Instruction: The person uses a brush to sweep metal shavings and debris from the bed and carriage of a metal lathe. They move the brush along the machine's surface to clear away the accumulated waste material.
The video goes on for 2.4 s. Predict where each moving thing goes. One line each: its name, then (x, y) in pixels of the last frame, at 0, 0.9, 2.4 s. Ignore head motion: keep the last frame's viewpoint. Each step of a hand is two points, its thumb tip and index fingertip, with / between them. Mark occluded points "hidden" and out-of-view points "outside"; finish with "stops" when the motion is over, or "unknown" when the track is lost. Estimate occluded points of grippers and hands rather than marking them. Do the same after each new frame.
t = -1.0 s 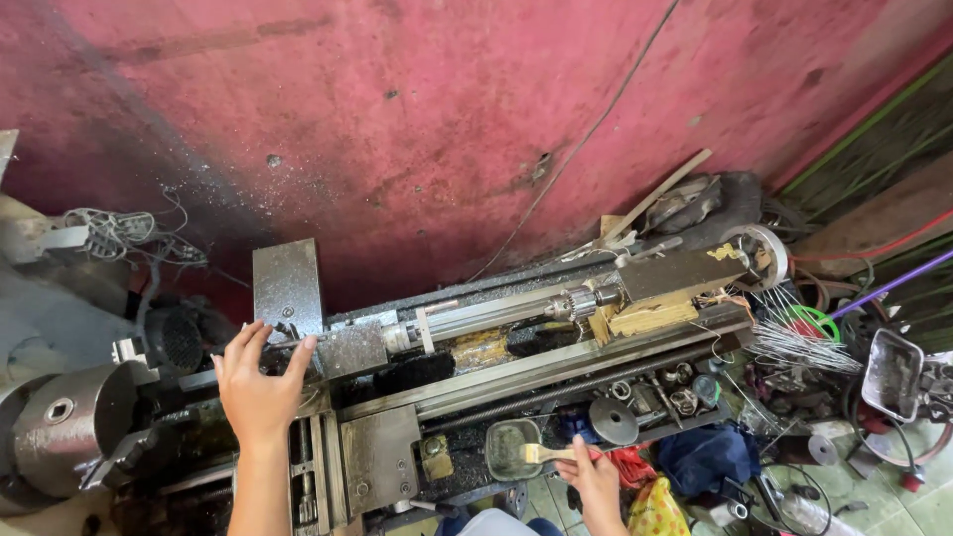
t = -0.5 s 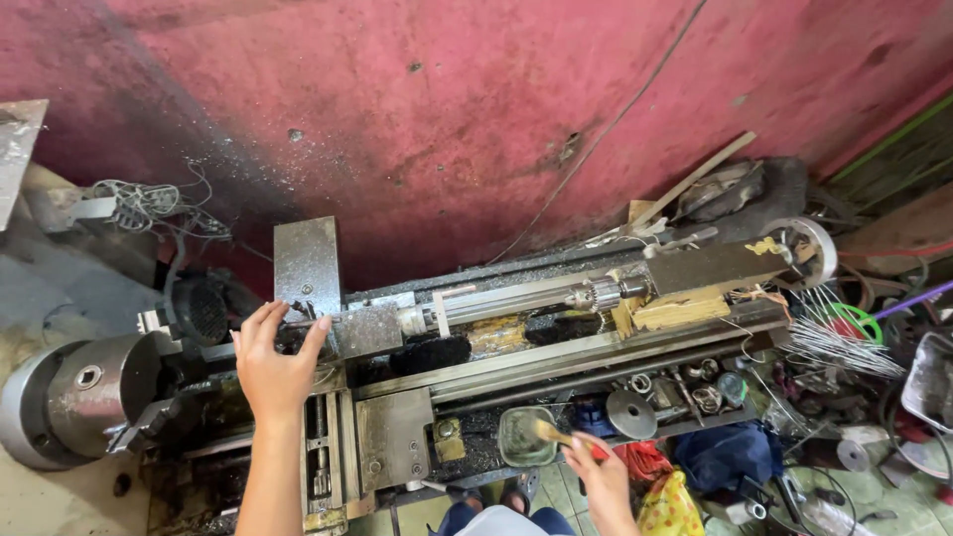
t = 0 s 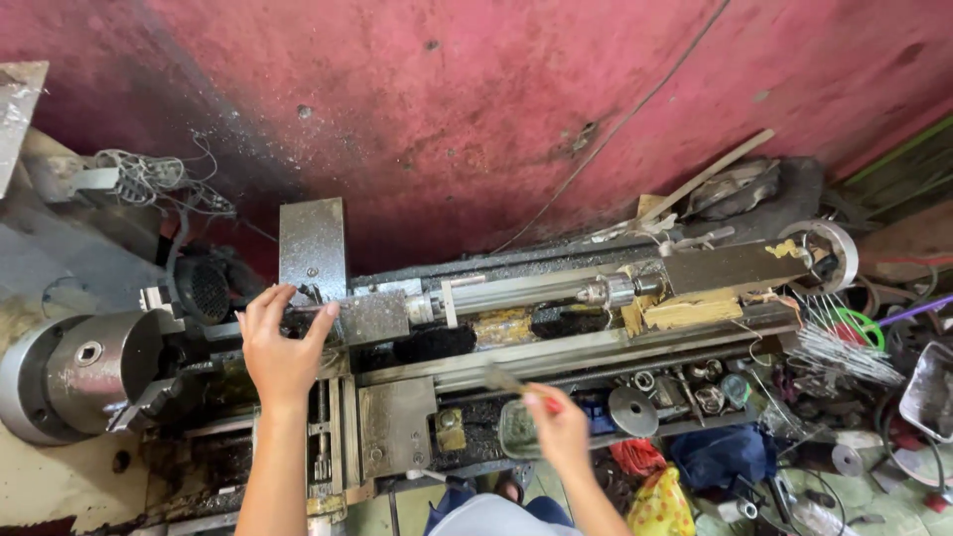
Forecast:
small paintbrush with red-tipped handle: (524, 392) (463, 365) (393, 369)
right hand: (526, 399)/(527, 387) (461, 366)/(462, 363) (394, 361)/(394, 367)

